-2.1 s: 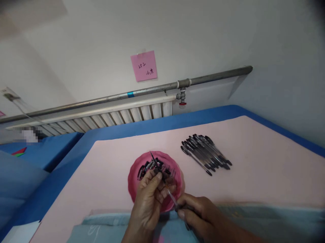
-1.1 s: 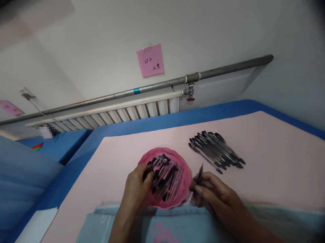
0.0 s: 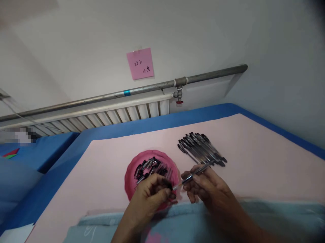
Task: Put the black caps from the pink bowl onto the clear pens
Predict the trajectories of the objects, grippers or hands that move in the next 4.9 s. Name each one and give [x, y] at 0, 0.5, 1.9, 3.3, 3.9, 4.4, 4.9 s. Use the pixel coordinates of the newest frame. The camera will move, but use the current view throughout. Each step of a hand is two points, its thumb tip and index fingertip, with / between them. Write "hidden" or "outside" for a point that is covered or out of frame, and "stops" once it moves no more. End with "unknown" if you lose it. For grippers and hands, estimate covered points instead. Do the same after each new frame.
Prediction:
black end cap: [169, 187] [169, 189] [172, 191] [173, 190] [185, 198] [184, 201] [183, 204]
left hand: [171, 188]/[171, 186] [174, 188]/[174, 188] [176, 191]/[173, 192] [180, 192]/[176, 195] [135, 169]/[139, 168] [144, 181]/[146, 176] [139, 179]/[143, 177]
right hand: [192, 172]/[192, 174] [193, 176]/[190, 175] [187, 179]/[184, 178] [184, 183]/[182, 183] [185, 176]/[188, 185] [183, 179]/[188, 188] [182, 181]/[187, 190]

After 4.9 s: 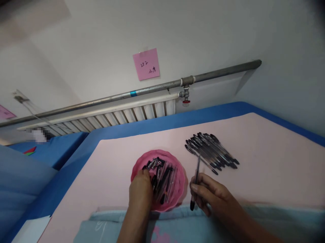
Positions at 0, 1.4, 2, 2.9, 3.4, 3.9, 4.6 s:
clear pen: [196, 181] [183, 204] [189, 204] [192, 184] [191, 185] [192, 187] [184, 203]
black end cap: [192, 205] [203, 235] [205, 231] [200, 206] [199, 207] [200, 212] [203, 235]
black pen grip: hidden [165, 176] [173, 181] [184, 164] [183, 165] [184, 166] [172, 186]
left hand: [146, 178]/[150, 176] [169, 177]/[166, 174] [177, 183]/[173, 184] [154, 167]/[160, 162] [153, 168]/[156, 162] [157, 168]/[158, 167] [167, 175]/[164, 170]
right hand: [191, 182]/[196, 192] [186, 214]/[189, 222] [185, 202]/[189, 210] [187, 180]/[194, 190] [186, 181]/[194, 191] [187, 187]/[191, 195] [184, 209]/[191, 216]

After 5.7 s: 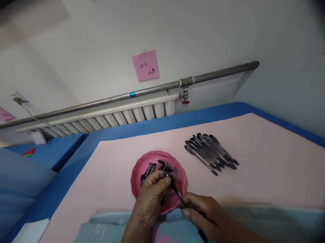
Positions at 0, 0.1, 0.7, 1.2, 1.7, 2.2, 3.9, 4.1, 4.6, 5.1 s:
clear pen: [185, 205] [185, 205] [186, 204] [186, 204] [186, 205] [192, 191] hidden [186, 203] [190, 182] [200, 160]
black end cap: [203, 236] [203, 234] [204, 235] [203, 234] [203, 235] [202, 217] hidden hidden hidden hidden
black pen grip: [174, 187] [174, 185] [174, 186] [174, 184] [174, 187] [182, 171] hidden [171, 193] [178, 171] hidden
silver pen tip: [167, 175] [169, 176] [168, 177] [169, 177] [168, 176] [179, 163] hidden hidden hidden hidden
black and clear pen cap: hidden hidden hidden hidden hidden hidden [158, 181] [160, 185] [173, 165] [189, 152]
left hand: [171, 176]/[170, 177] [169, 175]/[171, 174] [170, 175]/[170, 176] [169, 173]/[171, 173] [173, 176]/[171, 180] [142, 164]/[142, 162] [153, 177]/[156, 176] [158, 180]/[160, 178] [166, 177]/[165, 167] [155, 170]/[156, 167]
right hand: [184, 208]/[192, 216] [184, 208]/[192, 216] [184, 208]/[193, 217] [183, 206]/[191, 215] [183, 208]/[192, 218] [187, 187]/[193, 199] unknown

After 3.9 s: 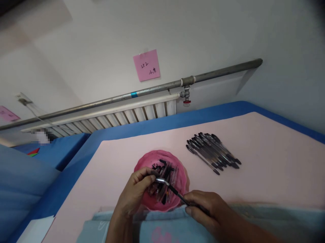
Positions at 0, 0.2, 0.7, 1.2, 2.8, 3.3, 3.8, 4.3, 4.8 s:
clear pen: hidden [187, 202] [191, 181] [201, 159] [204, 163] stops
black pen grip: hidden [173, 191] [180, 170] hidden hidden hidden hidden hidden hidden
black and clear pen cap: [159, 180] [162, 184] [175, 165] [190, 151] hidden hidden hidden hidden hidden
left hand: [155, 176]/[157, 175] [160, 179]/[162, 177] [167, 176]/[166, 166] [157, 169]/[158, 166] unknown

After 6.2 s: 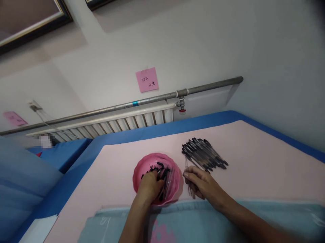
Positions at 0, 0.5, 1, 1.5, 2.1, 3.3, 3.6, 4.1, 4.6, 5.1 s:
clear pen: [188, 178] [181, 192] [177, 192] [178, 193] [179, 193] [185, 179] [184, 179] [184, 179] [185, 177] [186, 178]
thin ink refill: hidden [155, 168] [154, 164] [155, 165] [157, 163] [185, 169] stops
left hand: [162, 180]/[162, 178] [155, 164]/[155, 169] [156, 162]/[155, 164] [157, 162]/[156, 166] [163, 167]/[162, 170] unknown
right hand: [183, 171]/[189, 178] [176, 192]/[178, 200] [175, 196]/[178, 204] [176, 198]/[181, 206] [177, 197]/[182, 204] [182, 180]/[181, 185] [181, 180]/[181, 185] [181, 181]/[181, 186] [181, 180]/[182, 185] [183, 179]/[182, 184]

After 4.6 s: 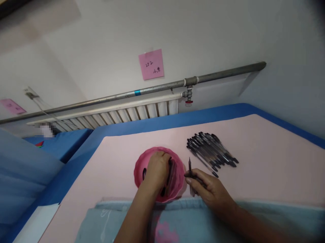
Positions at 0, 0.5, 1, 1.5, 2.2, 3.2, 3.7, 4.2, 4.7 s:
clear pen: [191, 175] [192, 176] [203, 171] [207, 171] [211, 178] [208, 174] [205, 171] [206, 171] [208, 183]
thin ink refill: [190, 166] [191, 166] [211, 168] [219, 170] [225, 178] [219, 171] [215, 167] [215, 165] [215, 174]
black end cap: hidden hidden [165, 164] [177, 174] [179, 178] [181, 180] [182, 181] [186, 182] [191, 202]
left hand: [167, 161]/[175, 162] [164, 160]/[167, 159] [170, 167]/[167, 163] [178, 173]/[173, 172] [183, 177]/[178, 177] [185, 177]/[179, 179] [185, 177]/[180, 179] [194, 185]/[185, 181] [196, 205]/[188, 201]
right hand: [187, 178]/[187, 182] [188, 176]/[188, 181] [196, 171]/[191, 169] [202, 171]/[197, 168] [206, 180]/[198, 180] [199, 173]/[195, 173] [198, 173]/[194, 172] [197, 171]/[197, 175] [197, 191]/[194, 191]

